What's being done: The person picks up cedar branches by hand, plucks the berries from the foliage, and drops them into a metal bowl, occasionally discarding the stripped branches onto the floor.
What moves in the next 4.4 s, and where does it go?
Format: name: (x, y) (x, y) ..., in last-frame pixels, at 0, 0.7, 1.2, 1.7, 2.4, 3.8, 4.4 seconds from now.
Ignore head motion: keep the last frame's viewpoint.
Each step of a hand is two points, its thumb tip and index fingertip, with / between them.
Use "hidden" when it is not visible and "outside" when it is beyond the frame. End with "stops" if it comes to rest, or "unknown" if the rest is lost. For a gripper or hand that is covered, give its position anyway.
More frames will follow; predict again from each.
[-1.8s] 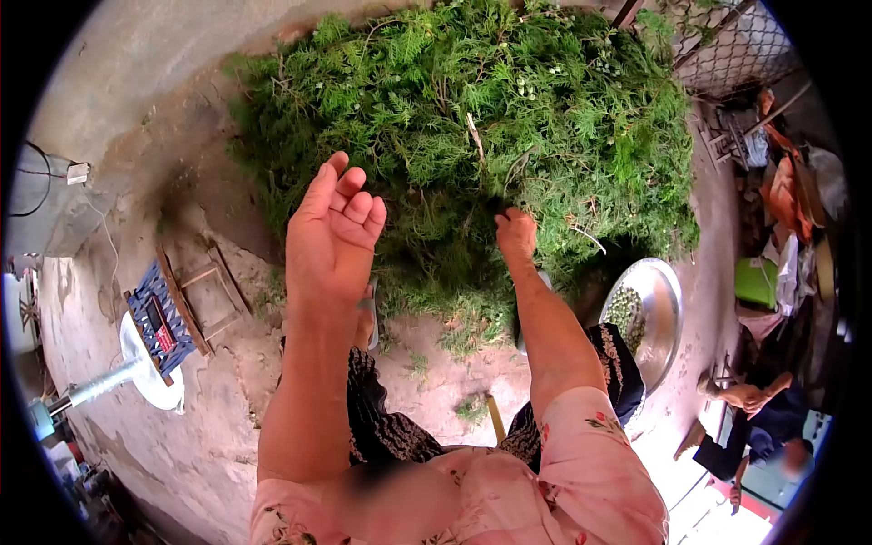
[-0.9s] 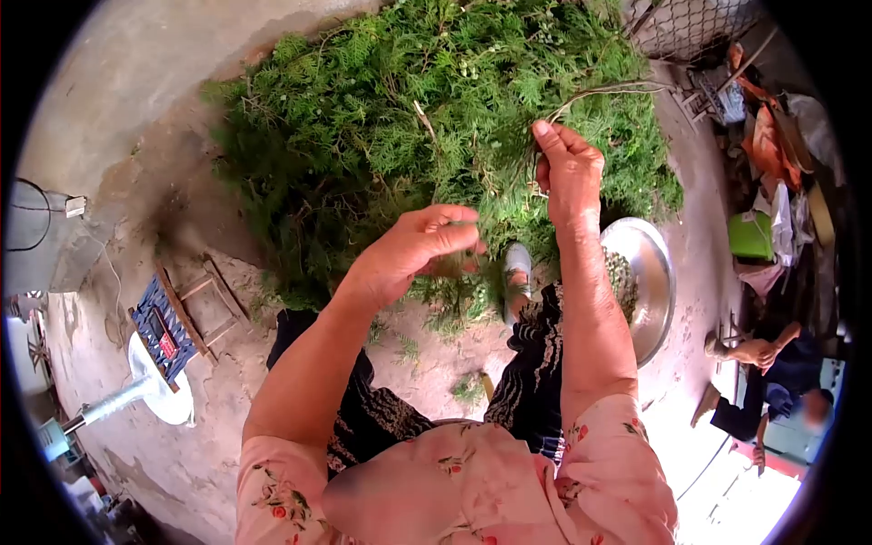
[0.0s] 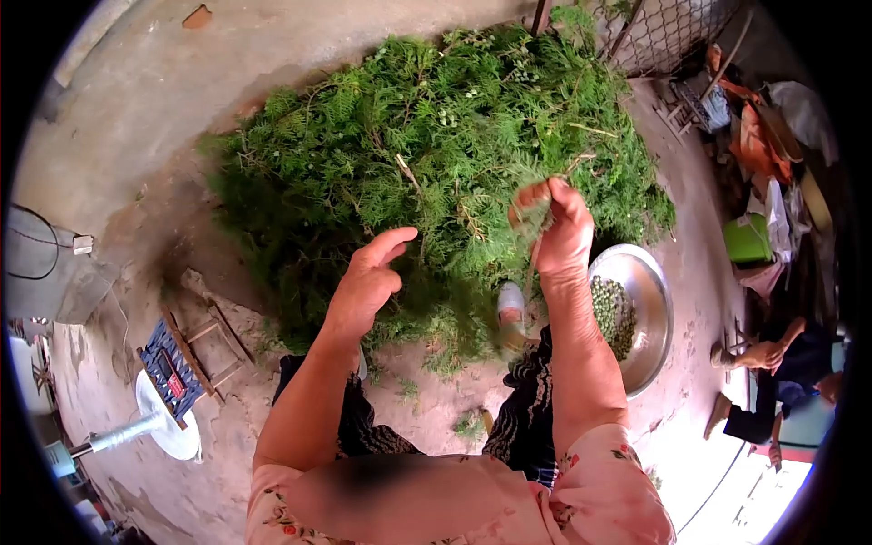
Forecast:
sparse cedar branch: (512, 245) (443, 292) (589, 303) hidden hidden hidden hidden
small forked cedar sprig: hidden hidden hidden hidden (464, 221) (397, 234) (431, 258)
left hand: (410, 277)/(418, 238) (408, 229)/(407, 202) (355, 217)/(358, 206) (338, 218)/(342, 208) (346, 216)/(352, 208) (412, 231)/(407, 221) (441, 251)/(438, 244)
right hand: (558, 180)/(546, 196) (466, 261)/(444, 257) (607, 270)/(606, 261) (610, 393)/(614, 390) (469, 228)/(479, 219) (460, 214)/(458, 196) (467, 217)/(448, 230)

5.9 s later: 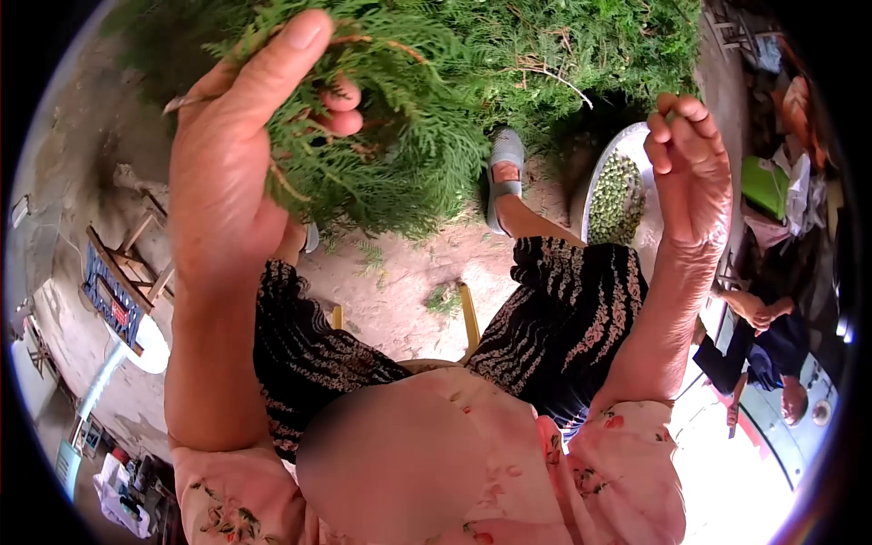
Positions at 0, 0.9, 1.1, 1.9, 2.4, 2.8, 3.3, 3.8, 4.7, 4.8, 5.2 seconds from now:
small forked cedar sprig: (368, 116) (416, 109) (390, 82) (385, 78) (360, 70) (339, 61) (348, 35) (364, 71) (363, 50) (358, 49) (324, 37)
handful of green cedar berries: (670, 119) hidden hidden hidden hidden hidden (473, 43) (436, 46) (505, 71) (511, 73) (532, 84)
left hand: (303, 9)/(336, 26) (318, 14)/(345, 35) (254, 9)/(298, 20) outside/(330, 3) (333, 4)/(355, 11) (372, 49)/(359, 42) (388, 36)/(373, 36) (414, 63)/(397, 63) (409, 60)/(386, 19) (410, 57)/(389, 22) (254, 8)/outside
right hand: (703, 132)/(693, 107) (559, 247)/(566, 240) (554, 235)/(563, 233) (492, 71)/(515, 58) (444, 49)/(444, 48) (424, 49)/(422, 46) (466, 45)/(463, 28) (436, 61)/(439, 24) (434, 57)/(424, 61) (459, 44)/(437, 62) (544, 40)/(516, 25)

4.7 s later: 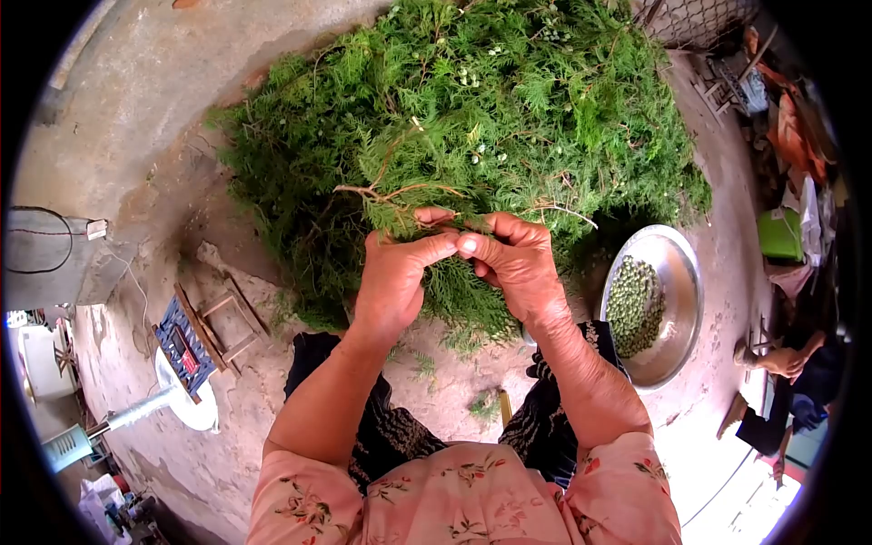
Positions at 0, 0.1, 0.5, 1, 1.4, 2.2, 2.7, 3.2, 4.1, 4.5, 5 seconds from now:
small forked cedar sprig: (433, 229) (432, 229) (413, 217) (409, 205) (510, 262) (626, 277) hidden hidden hidden hidden hidden
long-stemmed cedar branch: (533, 207) (533, 207) (533, 207) (533, 207) (533, 207) (533, 207) (533, 207) (533, 216) (387, 127) (290, 188) (323, 219)
handful of green cedar berries: (500, 235) (503, 236) (516, 238) (654, 281) hidden hidden hidden hidden hidden hidden hidden
left hand: (454, 236)/(443, 211) (455, 235)/(444, 214) (379, 195)/(403, 185) (427, 223)/(423, 189) (470, 285)/(474, 272) (380, 232)/(372, 217) (398, 236)/(389, 222) (439, 247)/(433, 228) (431, 227)/(431, 195) (274, 173)/(312, 164) (333, 203)/(332, 170)
right hand: (465, 235)/(461, 234) (475, 228)/(467, 235) (520, 213)/(507, 203) (647, 280)/(650, 270) (557, 275)/(581, 211) (668, 319)/(671, 318) (646, 421)/(648, 421) (575, 235)/(583, 218) (595, 188)/(575, 204) (465, 248)/(469, 232) (449, 286)/(440, 261)

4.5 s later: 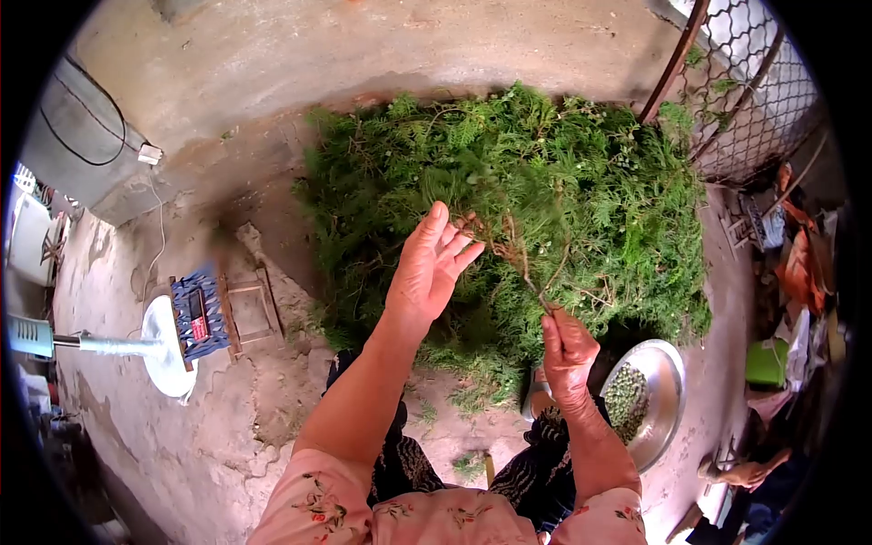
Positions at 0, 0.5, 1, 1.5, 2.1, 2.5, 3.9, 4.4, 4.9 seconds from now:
long-stemmed cedar branch: (507, 238) (469, 263) (514, 310) (521, 315) (521, 324) (525, 334) (521, 337) (526, 329) (518, 324)
left hand: (433, 207)/(451, 212) (465, 251)/(462, 224) (532, 305)/(527, 291) (532, 297)/(532, 277) (544, 288)/(540, 290) (539, 296)/(525, 304) (542, 303)/(537, 306) (546, 299)/(547, 301) (535, 281)/(536, 291)
right hand: (549, 317)/(554, 307) (519, 344)/(519, 323) (528, 295)/(535, 277) (537, 291)/(544, 285) (563, 290)/(565, 277) (549, 289)/(547, 276) (554, 282)/(549, 286) (580, 278)/(559, 284) (584, 276)/(568, 277)

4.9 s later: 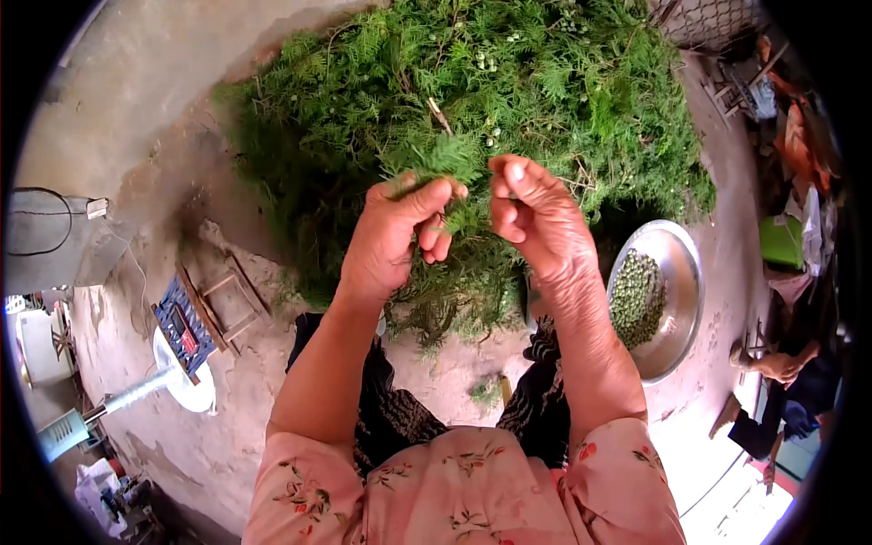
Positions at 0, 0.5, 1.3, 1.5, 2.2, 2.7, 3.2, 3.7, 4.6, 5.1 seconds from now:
long-stemmed cedar branch: (443, 245) (395, 227) (387, 254) (406, 217) (401, 207) (388, 189) (432, 210) (443, 225) (443, 241) (398, 239)
left hand: (446, 184)/(457, 196) (320, 143)/(344, 138) (319, 149)/(348, 152) (292, 154)/(327, 156) (425, 168)/(429, 179) (402, 161)/(409, 154) (450, 195)/(449, 191) (475, 210)/(471, 210) (475, 208)/(473, 228) (383, 157)/(415, 172)
right hand: (517, 161)/(498, 166) (444, 239)/(441, 241) (393, 274)/(398, 279) (435, 234)/(441, 245) (450, 234)/(451, 223) (486, 201)/(500, 181) (504, 171)/(493, 159) (501, 176)/(507, 175) (508, 173)/(500, 171) (577, 155)/(567, 167)

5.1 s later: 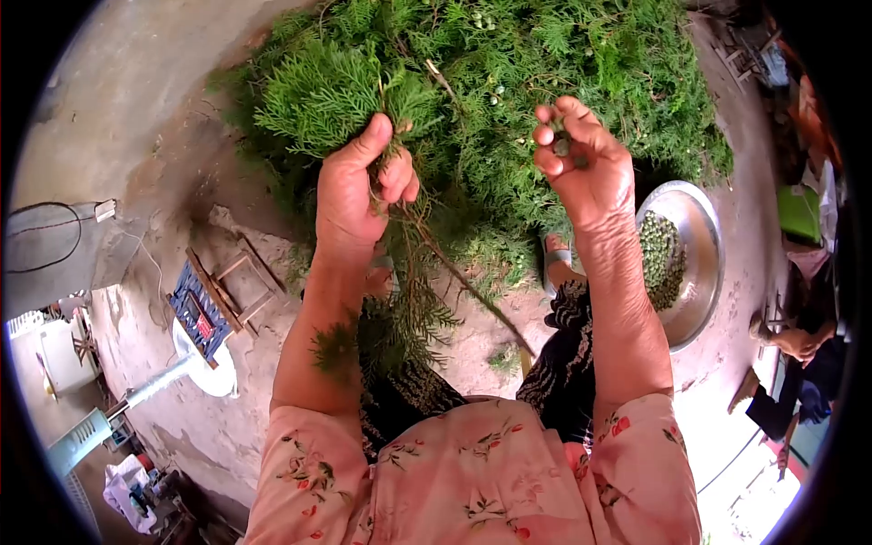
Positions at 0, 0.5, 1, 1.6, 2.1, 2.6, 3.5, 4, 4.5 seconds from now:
long-stemmed cedar branch: (392, 198) (394, 186) (391, 171) (425, 183) (430, 195) (434, 201) (436, 348) (415, 378) (442, 402)
handful of green cedar berries: (560, 139) hidden hidden hidden (498, 151) (582, 204) (674, 281) hidden hidden
left hand: (370, 115)/(407, 128) (392, 108)/(413, 117) (361, 109)/(362, 99) (444, 153)/(444, 150) (447, 156)/(451, 155) (450, 160)/(451, 169) (372, 271)/(392, 304) (237, 332)/(285, 387) (250, 380)/(300, 392)
right hand: (581, 102)/(570, 114) (433, 229)/(436, 222) (442, 218)/(447, 213) (461, 133)/(456, 122) (503, 118)/(483, 119) (458, 155)/(462, 142) (690, 244)/(677, 243) (688, 323)/(704, 320) (719, 315)/(719, 309)

